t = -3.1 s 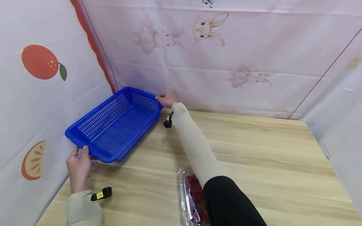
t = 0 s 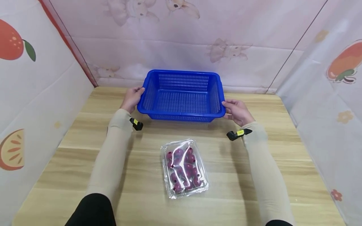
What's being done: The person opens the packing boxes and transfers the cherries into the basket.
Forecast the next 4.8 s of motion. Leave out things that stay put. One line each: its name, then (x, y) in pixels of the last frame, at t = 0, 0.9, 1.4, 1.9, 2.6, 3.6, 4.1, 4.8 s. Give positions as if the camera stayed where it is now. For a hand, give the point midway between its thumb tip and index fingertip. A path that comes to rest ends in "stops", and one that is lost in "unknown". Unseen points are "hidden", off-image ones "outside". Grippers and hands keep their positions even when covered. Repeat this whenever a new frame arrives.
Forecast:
clear plastic cherry box: (184, 169) (184, 169) (184, 169) (183, 168) (182, 161) (185, 159) stops
left hand: (141, 88) (142, 110) (163, 138) (163, 143) (155, 151) (156, 165) (155, 169) (158, 176)
right hand: (219, 102) (225, 115) (202, 159) (199, 174) (203, 155) (200, 141) (183, 150) (157, 172)

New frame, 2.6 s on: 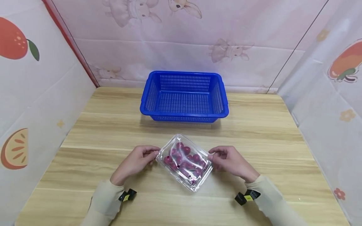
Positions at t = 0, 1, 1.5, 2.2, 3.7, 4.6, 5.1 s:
clear plastic cherry box: (185, 162) (188, 160) (186, 161) (188, 160) (189, 160) (187, 158) (180, 156)
left hand: (157, 152) (159, 166) (158, 171) (161, 178) (161, 175) (159, 177) (157, 177)
right hand: (206, 156) (202, 142) (185, 151) (160, 174) (158, 173) (160, 170) (183, 160)

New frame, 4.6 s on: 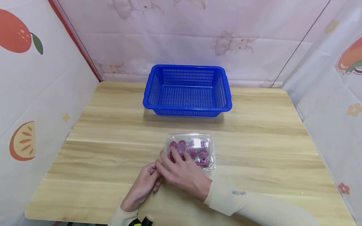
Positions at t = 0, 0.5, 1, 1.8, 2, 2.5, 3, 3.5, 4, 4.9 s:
clear plastic cherry box: (190, 152) (183, 150) (183, 152) (183, 153) (184, 153) (184, 158) (186, 160) (185, 162) (185, 165) (186, 160)
left hand: (162, 170) (160, 171) (160, 170) (163, 170) (163, 172) (161, 174) (161, 180) (160, 185) (158, 189) (160, 184)
right hand: (163, 163) (186, 154) (195, 155) (198, 155) (198, 155) (202, 144) (207, 130) (207, 131) (206, 134) (205, 134)

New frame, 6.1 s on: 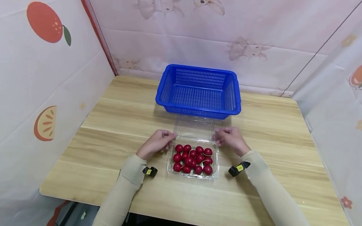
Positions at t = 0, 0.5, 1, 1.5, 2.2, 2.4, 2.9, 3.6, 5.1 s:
right hand: (213, 132) (220, 131) (215, 133) (202, 145) (193, 156) (191, 157) (184, 158) (183, 165) (191, 148)

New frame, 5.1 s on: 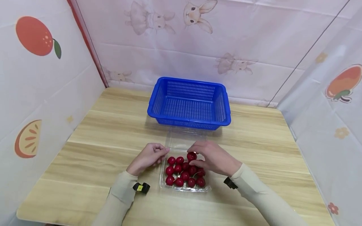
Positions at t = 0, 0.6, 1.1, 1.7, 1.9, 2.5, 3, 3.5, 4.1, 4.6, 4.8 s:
red cherry: (192, 156) (199, 142) (206, 126) (213, 109) (214, 108) (211, 113) (209, 117) hidden hidden hidden hidden
right hand: (186, 159) (193, 145) (200, 127) (206, 111) (207, 111) (206, 116) (204, 119) (204, 119) (204, 120) (204, 119) (204, 116)

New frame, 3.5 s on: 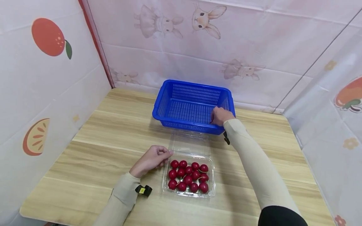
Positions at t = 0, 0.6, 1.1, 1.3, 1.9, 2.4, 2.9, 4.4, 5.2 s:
right hand: (208, 123) (209, 123) (208, 122) (209, 120) (210, 118) (203, 135) (197, 149) (185, 172) (185, 172)

